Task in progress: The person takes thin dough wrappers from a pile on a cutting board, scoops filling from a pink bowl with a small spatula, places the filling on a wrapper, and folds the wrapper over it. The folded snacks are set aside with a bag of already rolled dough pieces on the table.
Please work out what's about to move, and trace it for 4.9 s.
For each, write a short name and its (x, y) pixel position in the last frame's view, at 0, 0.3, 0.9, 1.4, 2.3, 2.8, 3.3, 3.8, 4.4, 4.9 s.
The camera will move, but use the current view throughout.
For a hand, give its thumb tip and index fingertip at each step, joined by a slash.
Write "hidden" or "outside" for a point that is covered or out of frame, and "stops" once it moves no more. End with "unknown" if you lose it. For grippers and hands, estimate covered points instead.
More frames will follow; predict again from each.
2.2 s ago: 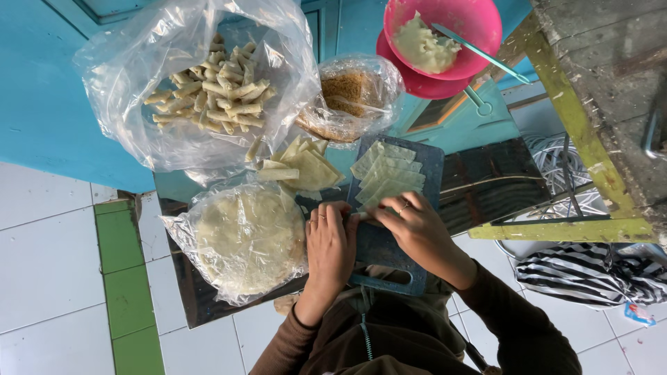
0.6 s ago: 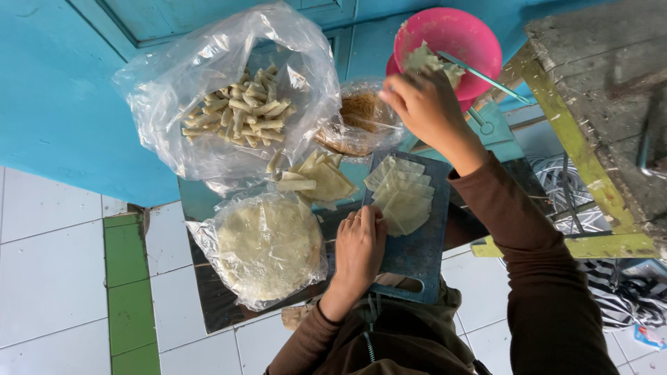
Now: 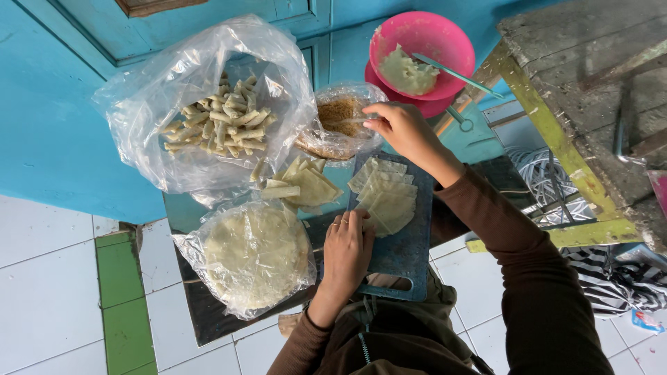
small clear plastic spoon: (356, 120) (354, 115) (354, 110) (386, 150) (415, 223) (371, 118) stops
left hand: (370, 227)/(365, 219) (366, 233)/(362, 224) (364, 232)/(359, 219) (364, 229)/(361, 216) (383, 227)/(375, 212) (374, 226)/(368, 211) (374, 224)/(366, 209) (376, 228)/(371, 219) (395, 234)/(385, 214) (385, 225)/(386, 212)
right hand: (368, 124)/(369, 112) (368, 114)/(365, 108) (380, 110)/(375, 102) (430, 150)/(423, 141) (459, 232)/(453, 226) (386, 131)/(382, 115) (420, 227)/(400, 212) (418, 223)/(387, 209) (423, 208)/(420, 192) (410, 208)/(423, 203)

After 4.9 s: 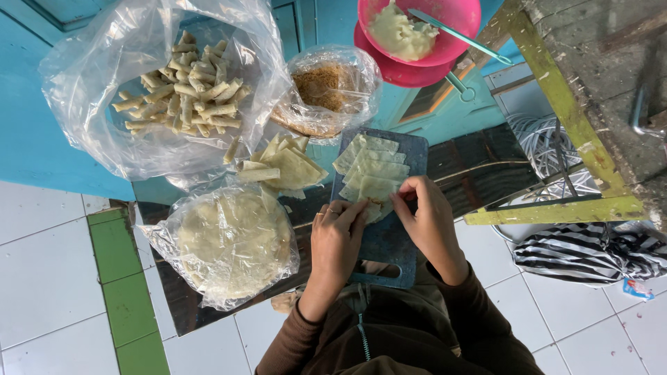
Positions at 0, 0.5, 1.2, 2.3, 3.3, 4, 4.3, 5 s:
thin dough wrapper: (376, 201) (372, 200) (373, 204) (372, 191) (373, 194) (378, 197) (383, 186) (375, 168)
left hand: (363, 215)/(363, 201) (363, 213)/(363, 199) (362, 224)/(364, 212) (368, 196)/(361, 195) (368, 198)/(363, 196) (369, 201)/(366, 200) (374, 186)/(363, 186) (372, 177)/(362, 164)
right hand: (390, 196)/(403, 191) (387, 211)/(388, 185) (380, 236)/(381, 192) (381, 197)/(385, 185) (386, 201)/(387, 193) (389, 201)/(392, 197) (391, 183)/(398, 171) (406, 178)/(388, 165)

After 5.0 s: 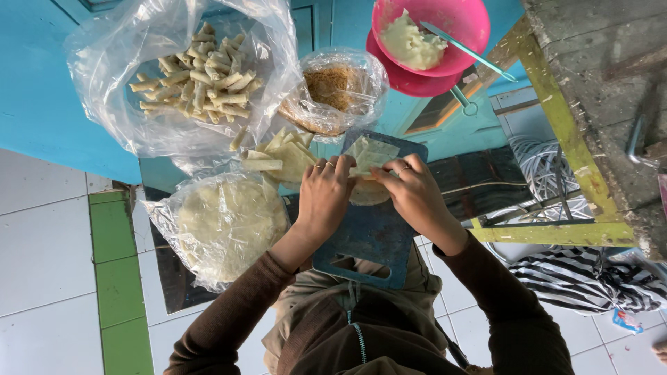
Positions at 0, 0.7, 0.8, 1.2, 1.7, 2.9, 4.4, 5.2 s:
small clear plastic spoon: (361, 97) (361, 97) (355, 96) (334, 91) (335, 96) (393, 182) (337, 92) (337, 92)
thin dough wrapper: (364, 173) (318, 133) (250, 84) (240, 59) stops
thin dough wrapper: (368, 192) (368, 192) (368, 192) (368, 192) (368, 192) (368, 192) (367, 179) (358, 180)
left hand: (358, 179)/(349, 166) (343, 187)/(332, 180) (342, 188)/(331, 179) (336, 188)/(325, 173) (339, 189)/(329, 174) (352, 198)/(339, 172) (350, 201)/(351, 194) (350, 195)/(352, 191)
right hand: (390, 185)/(374, 170) (312, 132)/(309, 132) (269, 96)/(253, 86) (325, 95)/(330, 83) (337, 95)/(336, 88) (406, 187)/(404, 179) (382, 177)/(396, 168) (366, 202)/(363, 175)

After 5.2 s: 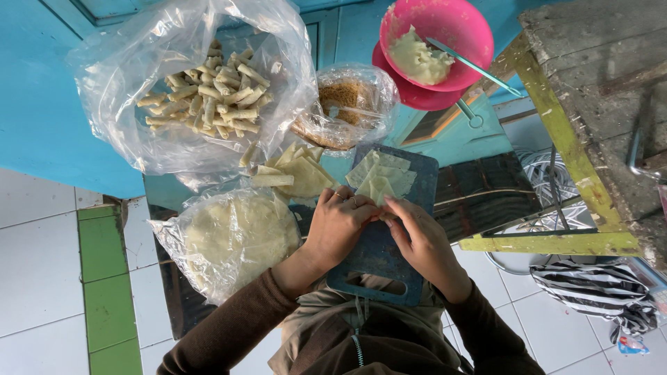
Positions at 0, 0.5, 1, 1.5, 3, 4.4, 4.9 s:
small clear plastic spoon: (355, 110) (355, 110) (355, 110) (355, 110) (355, 110) (341, 108) (346, 115)
thin dough wrapper: (379, 200) (382, 202) (388, 214) (389, 228) (386, 220) hidden hidden
left hand: (372, 216)/(375, 211) (372, 213)/(369, 208) (375, 224)/(369, 216) (384, 233)/(380, 226) (384, 217)/(371, 206) (354, 211)/(350, 197) (361, 214)/(355, 198)
right hand: (389, 223)/(388, 197) (393, 219)/(382, 198) (388, 228)/(394, 219) (394, 236)/(399, 231) (405, 226)/(396, 216) (347, 116)/(352, 106) (363, 115)/(357, 110)

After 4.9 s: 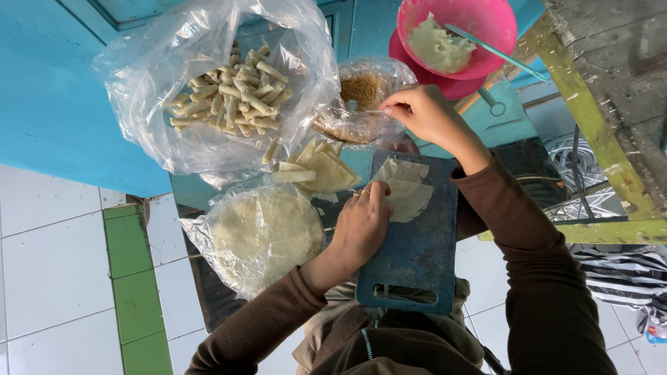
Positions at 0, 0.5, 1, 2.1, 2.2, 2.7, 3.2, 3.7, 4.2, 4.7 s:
small clear plastic spoon: (370, 110) (389, 101) (424, 200) (429, 176) (423, 133) (378, 100) stops
left hand: (390, 208)/(384, 193) (391, 211)/(384, 195) (408, 218)/(386, 194) (412, 218)/(388, 189) (410, 219)/(389, 192) (402, 221)/(395, 193) (394, 215)/(398, 212) (396, 203)/(392, 202) (399, 206)/(395, 201) (399, 211)/(393, 208)
right hand: (389, 111)/(383, 106) (418, 110)/(411, 103) (454, 205)/(447, 198) (475, 175)/(469, 171) (465, 140)/(461, 132) (428, 192)/(441, 179) (416, 214)/(420, 189) (409, 214)/(407, 202) (414, 203)/(412, 193) (414, 218)/(421, 209)

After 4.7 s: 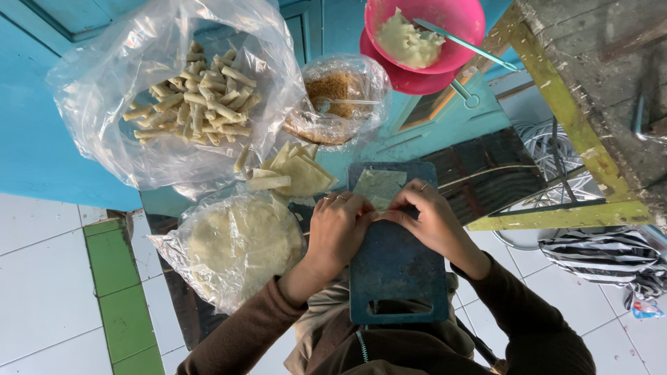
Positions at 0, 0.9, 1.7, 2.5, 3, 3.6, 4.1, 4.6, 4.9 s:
small clear plastic spoon: (345, 102) (345, 102) (345, 102) (337, 107) (331, 109) (339, 108) stops
thin dough wrapper: (378, 213) (379, 204) (374, 191) hidden hidden hidden hidden hidden hidden
left hand: (371, 212)/(365, 209) (371, 203)/(367, 206) (362, 203)/(346, 185) (355, 203)/(344, 187) (356, 205)/(348, 189) stops
right hand: (388, 217)/(394, 208) (389, 209)/(390, 201) (397, 199)/(379, 180) (297, 119)/(294, 112) (342, 115)/(338, 104) (348, 108)/(346, 95) (352, 100)/(348, 93) (351, 104)/(347, 97) (356, 102)/(352, 95)

